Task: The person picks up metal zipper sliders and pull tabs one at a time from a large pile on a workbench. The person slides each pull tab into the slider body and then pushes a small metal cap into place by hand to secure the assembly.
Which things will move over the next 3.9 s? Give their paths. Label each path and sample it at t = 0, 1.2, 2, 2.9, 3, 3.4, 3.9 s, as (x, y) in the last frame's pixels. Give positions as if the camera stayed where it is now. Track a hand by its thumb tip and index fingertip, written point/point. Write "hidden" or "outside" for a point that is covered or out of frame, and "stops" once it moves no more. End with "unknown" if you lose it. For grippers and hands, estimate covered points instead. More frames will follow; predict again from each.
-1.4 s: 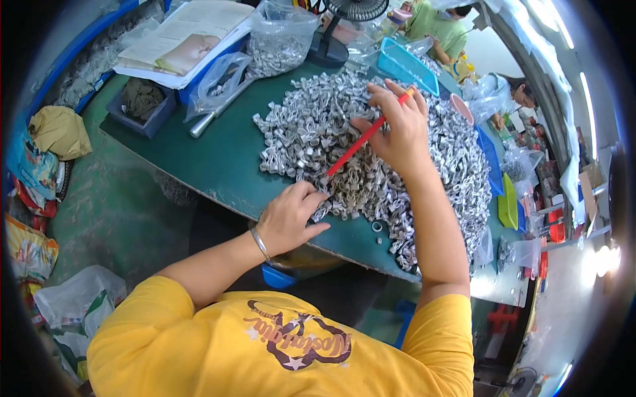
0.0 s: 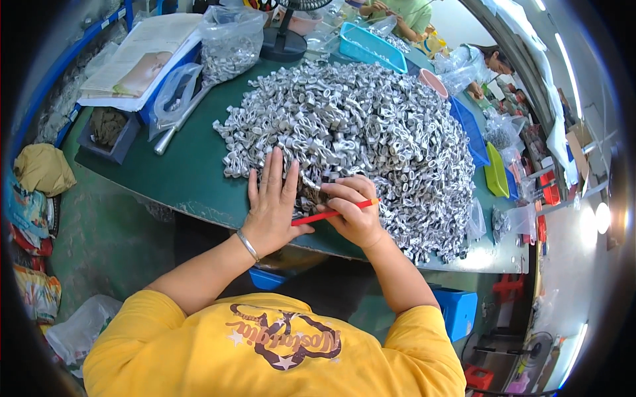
red pencil: (335, 212) (349, 222) (391, 52) (330, 67) (330, 68) (337, 71) (366, 122)
right hand: (324, 206)/(333, 202) (347, 210)/(359, 213) (353, 38)/(351, 46) (318, 68)/(328, 63) (322, 71)/(329, 66) (324, 75)/(323, 71) (361, 104)/(350, 96)

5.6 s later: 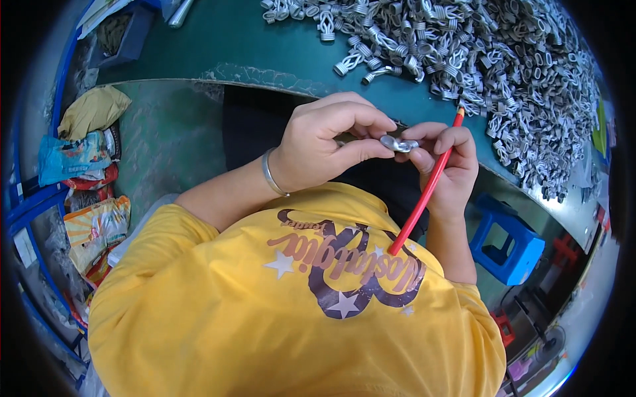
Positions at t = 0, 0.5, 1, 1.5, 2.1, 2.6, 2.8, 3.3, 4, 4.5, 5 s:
red pencil: (428, 185) (429, 184) (459, 160) (482, 152) (439, 184) (432, 189) (430, 188) (438, 188) (464, 135) (437, 174) (432, 176)
silver openwork metal piece: (399, 144) (399, 143) (356, 135) hidden hidden hidden hidden hidden hidden hidden hidden
silver openwork metal piece: hidden hidden hidden (481, 91) (401, 135) (405, 142) (402, 142) (371, 147) hidden hidden hidden
silver openwork metal piece: hidden hidden hidden hidden hidden hidden hidden hidden (464, 89) (391, 126) (400, 135)
left hand: (384, 148)/(386, 125) (372, 149)/(379, 128) (346, 145)/(345, 132) (374, 161)/(386, 135) (385, 141)/(392, 117) (379, 147)/(388, 124) (376, 146)/(382, 124) (353, 154)/(356, 136) (367, 141)/(377, 121) (370, 135)/(375, 113) (376, 144)/(377, 120)
right hand: (413, 148)/(437, 145) (407, 156)/(450, 153) (462, 123)/(478, 139) (488, 100)/(507, 114) (424, 137)/(443, 140) (411, 160)/(456, 159) (408, 158)/(452, 158) (420, 153)/(454, 163) (463, 97)/(484, 116) (423, 130)/(441, 130) (409, 150)/(452, 149)

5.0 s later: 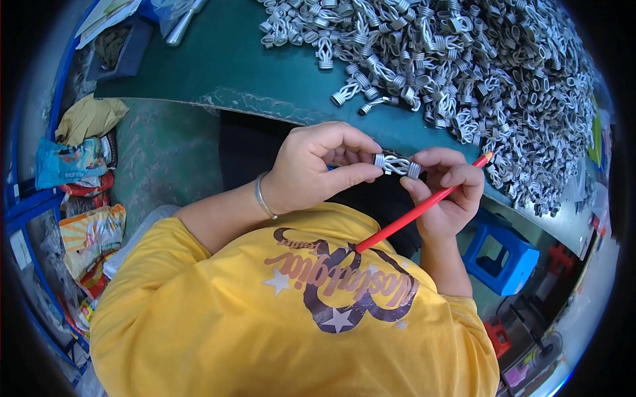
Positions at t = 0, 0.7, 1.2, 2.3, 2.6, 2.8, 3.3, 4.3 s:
red pencil: (425, 204) (441, 134) (447, 195) (419, 208) (421, 201) (420, 212) (419, 206) (421, 132)
silver openwork metal piece: hidden (432, 93) (420, 135) (395, 168) (392, 162) (391, 165) (388, 165) hidden
left hand: (373, 174)/(375, 150) (343, 166)/(347, 148) (358, 171)/(368, 141) (377, 176)/(385, 154) (374, 178)/(374, 156) (373, 169)/(375, 153) (373, 174)/(374, 155) (347, 183)/(352, 168)
right hand: (404, 179)/(446, 178) (431, 102)/(450, 113) (436, 150)/(465, 155) (392, 177)/(442, 182) (401, 170)/(442, 174) (401, 180)/(439, 181) (406, 176)/(438, 173) (414, 108)/(431, 110)

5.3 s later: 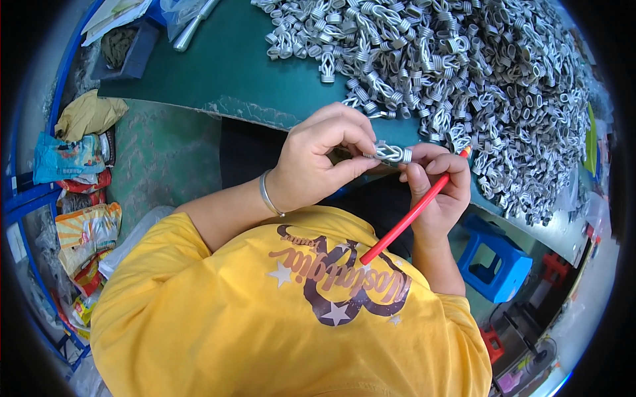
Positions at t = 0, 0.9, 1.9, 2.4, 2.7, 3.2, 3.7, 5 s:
red pencil: (417, 207) (420, 216) (413, 192) (423, 207) (422, 208) (408, 213) (414, 199) (390, 218)
silver openwork metal piece: (390, 154) (395, 168) hidden hidden hidden hidden hidden hidden
silver openwork metal piece: (382, 115) (382, 115) (382, 131) (393, 158) (393, 160) (379, 177) hidden hidden
silver openwork metal piece: (351, 102) (351, 102) (351, 102) (351, 102) (351, 102) (351, 102) (361, 125) (362, 187)
left hand: (367, 161)/(369, 146) (375, 179)/(379, 153) (362, 134)/(364, 126) (374, 161)/(376, 142) (368, 162)/(373, 140) (358, 179)/(359, 164) (340, 117)/(345, 112) (341, 188)/(342, 179)
right hand: (409, 166)/(429, 168) (406, 184)/(444, 187) (407, 153)/(425, 160) (414, 166)/(433, 167) (403, 178)/(438, 178) (387, 183)/(414, 183) (406, 159)/(424, 166) (377, 193)/(399, 193)

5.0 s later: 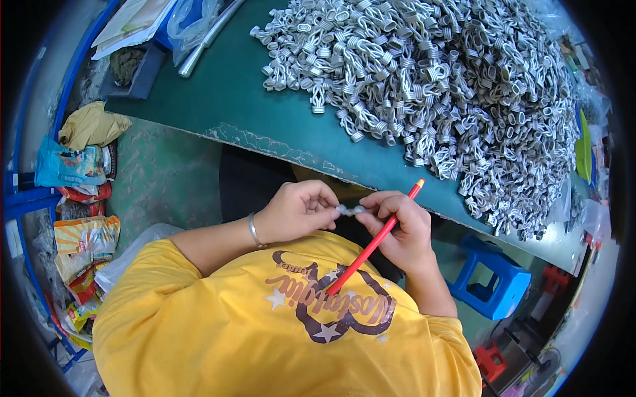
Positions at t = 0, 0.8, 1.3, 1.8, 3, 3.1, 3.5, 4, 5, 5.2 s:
red pencil: (377, 239) (401, 215) (398, 214) (401, 220) (402, 227) (401, 221) (396, 221) (403, 248) (424, 224) (413, 220)
silver openwork metal piece: (350, 125) (376, 129) (368, 161) (380, 171) hidden hidden hidden hidden hidden hidden
silver openwork metal piece: hidden hidden (348, 124) (348, 124) (357, 133) (369, 161) (376, 178) (365, 208) hidden hidden
left hand: (332, 212)/(333, 203) (359, 140)/(366, 125) (344, 147)/(357, 141) (355, 177)/(362, 156) (348, 145)/(349, 139) (346, 147)/(350, 143) (359, 185)/(366, 162) (345, 203)/(353, 187) (375, 179)/(385, 161) (374, 176)/(381, 162)
right hand: (365, 216)/(385, 216) (396, 184)/(412, 195) (394, 169)/(408, 172) (391, 187)/(421, 193) (398, 190)/(414, 198) (398, 185)/(415, 191) (386, 189)/(410, 189) (381, 215)/(419, 214) (423, 178)/(437, 188) (409, 185)/(428, 192)

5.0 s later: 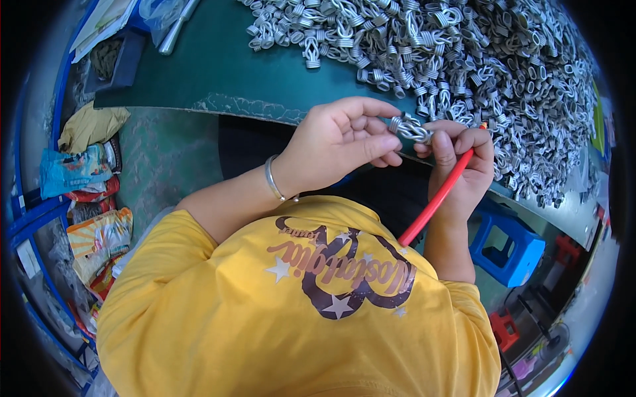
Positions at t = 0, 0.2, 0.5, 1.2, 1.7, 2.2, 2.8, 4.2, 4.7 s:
red pencil: (443, 188) (431, 182) (428, 181) (458, 190) (446, 186) (464, 155) hidden (471, 176) (466, 183)
silver openwork metal piece: (410, 129) (404, 133) (401, 135) (378, 129) (377, 129) (396, 111) hidden hidden hidden
silver openwork metal piece: hidden (411, 116) (411, 116) (411, 116) (411, 116) hidden hidden (434, 121) (408, 148)
left hand: (387, 137)/(396, 117) (385, 134)/(391, 118) (379, 145)/(382, 125) (364, 147)/(362, 138) (367, 147)/(363, 137) (373, 109)/(374, 100) (368, 107)/(366, 102) (383, 128)/(395, 111) (386, 151)/(393, 132)
right hand: (440, 135)/(456, 146) (425, 143)/(446, 151) (419, 145)/(443, 148) (430, 150)/(439, 153) (418, 144)/(427, 139) (415, 123)/(423, 109) unknown

